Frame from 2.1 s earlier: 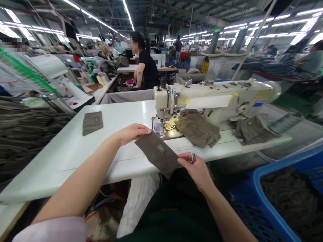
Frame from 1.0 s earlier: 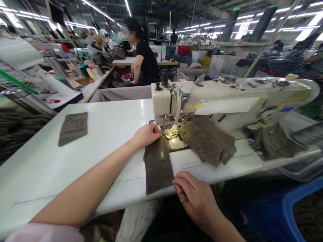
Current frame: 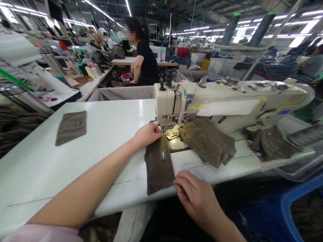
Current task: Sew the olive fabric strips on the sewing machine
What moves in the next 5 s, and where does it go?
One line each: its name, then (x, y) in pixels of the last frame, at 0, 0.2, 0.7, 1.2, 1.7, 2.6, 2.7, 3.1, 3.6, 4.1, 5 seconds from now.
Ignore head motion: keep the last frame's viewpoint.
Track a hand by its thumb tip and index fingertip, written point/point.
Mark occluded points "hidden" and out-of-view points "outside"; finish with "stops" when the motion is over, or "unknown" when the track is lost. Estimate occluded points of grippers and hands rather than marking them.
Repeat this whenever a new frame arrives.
olive fabric strip with label: (159, 165) (159, 163) (161, 163) (159, 154) (158, 146) (155, 133) (155, 131) (153, 125) (150, 121) (148, 119) (117, 127)
olive fabric strip with label: (204, 141) (204, 141) (204, 141) (204, 141) (204, 141) (205, 139) (206, 139) (208, 139) (207, 144) (188, 168) (163, 178)
small metal thread snips: hidden hidden (180, 194) (183, 196) (204, 166) (216, 138) (217, 138) (223, 139) (230, 149) (210, 166) (200, 187)
left hand: (160, 135)/(158, 137) (160, 134)/(157, 136) (161, 143)/(160, 141) (163, 190)/(172, 180) (168, 180)/(172, 170) (164, 158)/(169, 151) (163, 155)/(168, 149) (163, 145)/(166, 142) (163, 139)/(165, 137) (161, 138)/(165, 133) (155, 146)/(157, 149)
right hand: (180, 187)/(174, 187) (180, 185)/(173, 186) (182, 188)/(174, 186) (185, 188)/(173, 182) (200, 160)/(193, 153) (210, 138)/(213, 136) (211, 138)/(215, 137) (216, 138)/(221, 140) (213, 146)/(218, 147) (196, 163)/(202, 168) (185, 185)/(181, 189)

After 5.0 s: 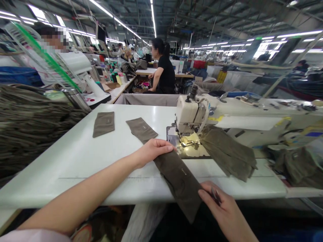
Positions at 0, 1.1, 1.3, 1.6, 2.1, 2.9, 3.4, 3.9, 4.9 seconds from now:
olive fabric strip with label: (179, 179) (192, 161) (190, 158) (196, 157) (193, 155) (190, 157) (187, 162) (182, 170) (186, 174)
small metal thread snips: (215, 196) (225, 186) (231, 175) (236, 175) (230, 171) (225, 173) (226, 175) (216, 177) (225, 188)
left hand: (175, 148)/(175, 151) (174, 138)/(170, 142) (172, 137)/(169, 141) (173, 140)/(172, 143) (173, 138)/(172, 139) (167, 135)/(167, 137) (172, 135)/(169, 138) (160, 133)/(157, 137) (175, 150)/(174, 146)
right hand: (200, 190)/(194, 194) (221, 167)/(218, 182) (219, 163)/(215, 173) (222, 163)/(219, 168) (220, 157)/(214, 169) (215, 162)/(212, 163) (215, 160)/(212, 165) (205, 167)/(206, 176) (209, 181)/(209, 185)

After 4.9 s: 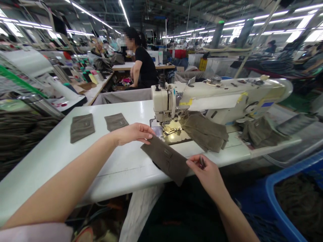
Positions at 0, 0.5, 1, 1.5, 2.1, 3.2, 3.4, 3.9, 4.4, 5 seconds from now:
olive fabric strip with label: (166, 159) (161, 158) (160, 156) (159, 155) (159, 154) (157, 142) (158, 140) (156, 133) (156, 132) (154, 128)
small metal thread snips: (201, 163) (186, 177) hidden hidden hidden (179, 180) (178, 179) (174, 165) hidden hidden
left hand: (154, 139)/(155, 137) (162, 134)/(158, 135) (159, 132)/(158, 135) (159, 130)/(158, 133) (159, 130)/(158, 133) (166, 162)/(172, 151) (166, 160)/(170, 150) (165, 153)/(169, 144) (165, 157)/(167, 153) (164, 151)/(166, 146)
right hand: (188, 160)/(190, 164) (178, 174)/(176, 172) (178, 172)/(172, 172) (177, 172)/(171, 171) (176, 171)/(171, 172) (180, 174)/(171, 172) (180, 172)/(170, 169) (175, 163)/(168, 162) (171, 155)/(167, 152) (202, 133)/(199, 131)

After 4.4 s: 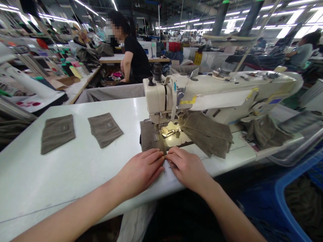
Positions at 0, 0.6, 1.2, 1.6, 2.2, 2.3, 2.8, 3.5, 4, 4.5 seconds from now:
olive fabric strip with label: (151, 138) (149, 132) (146, 125) (145, 121) (144, 119) (143, 119) (136, 120) (120, 127) stops
olive fabric strip with label: (209, 131) (203, 126) (206, 121) (215, 132) (214, 136) (213, 138) (199, 162) (157, 166) (169, 186) (172, 190)
small metal thread snips: hidden hidden (228, 134) (252, 145) (253, 149) (252, 150) (233, 161) (187, 191) (197, 165) (190, 172)
left hand: (164, 167)/(166, 161) (162, 159)/(164, 152) (159, 149)/(162, 144) (159, 143)/(160, 139) (159, 140)/(160, 136) (158, 140)/(160, 136) (147, 142)/(151, 134) (152, 148)/(155, 148) (148, 190)/(160, 188) (175, 165)/(176, 165)
right hand: (170, 162)/(165, 160) (206, 136)/(202, 133) (223, 128)/(220, 128) (243, 134)/(240, 133) (241, 138)/(238, 137) (238, 139)/(236, 138) (220, 151)/(217, 150) (173, 181)/(173, 181) (187, 161)/(180, 160) (177, 171)/(177, 164)

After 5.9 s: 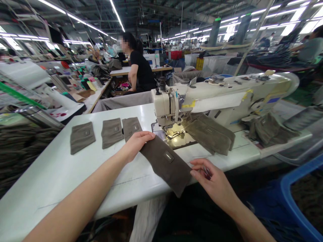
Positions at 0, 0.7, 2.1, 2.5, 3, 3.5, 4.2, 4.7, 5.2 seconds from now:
olive fabric strip with label: (166, 161) (167, 163) (164, 159) (166, 160) (163, 150) (162, 143) (159, 136) (156, 131) (154, 126)
olive fabric strip with label: hidden hidden hidden hidden (210, 132) (210, 132) (208, 131) (213, 140) (206, 149)
small metal thread snips: (206, 172) (198, 183) (187, 180) (186, 183) (186, 183) (206, 154) (235, 135) (246, 152) (237, 158)
left hand: (157, 137)/(156, 139) (165, 136)/(162, 140) (162, 132)/(159, 136) (164, 142)/(163, 139) (172, 181)/(178, 173) (172, 173)/(177, 165) (169, 161)/(173, 155) (167, 153)/(172, 148) (166, 147)/(169, 143)
right hand: (192, 171)/(191, 165) (191, 177)/(184, 179) (186, 176)/(180, 177) (187, 179)/(180, 177) (187, 179)/(178, 173) (204, 150)/(196, 145) (222, 131)/(222, 132) (231, 145)/(231, 147) (222, 153)/(223, 155)

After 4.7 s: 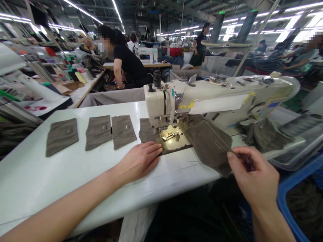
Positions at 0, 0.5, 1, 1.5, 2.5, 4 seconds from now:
olive fabric strip with label: (149, 133) (147, 127) (145, 122) (144, 121) (123, 127) (123, 127)
olive fabric strip with label: (212, 147) (203, 157) (205, 158) (200, 159) (162, 180) (182, 187)
small metal thread snips: (247, 162) (237, 169) (236, 167) (230, 167) (200, 180) (190, 159)
left hand: (160, 158)/(165, 152) (159, 151)/(163, 146) (157, 144)/(161, 140) (156, 142)/(161, 138) (158, 167)/(157, 165) (174, 169)/(170, 160)
right hand: (230, 153)/(231, 155) (221, 161)/(221, 163) (221, 160)/(221, 163) (214, 159)/(215, 162) (184, 174)/(183, 175) (180, 158)/(178, 161)

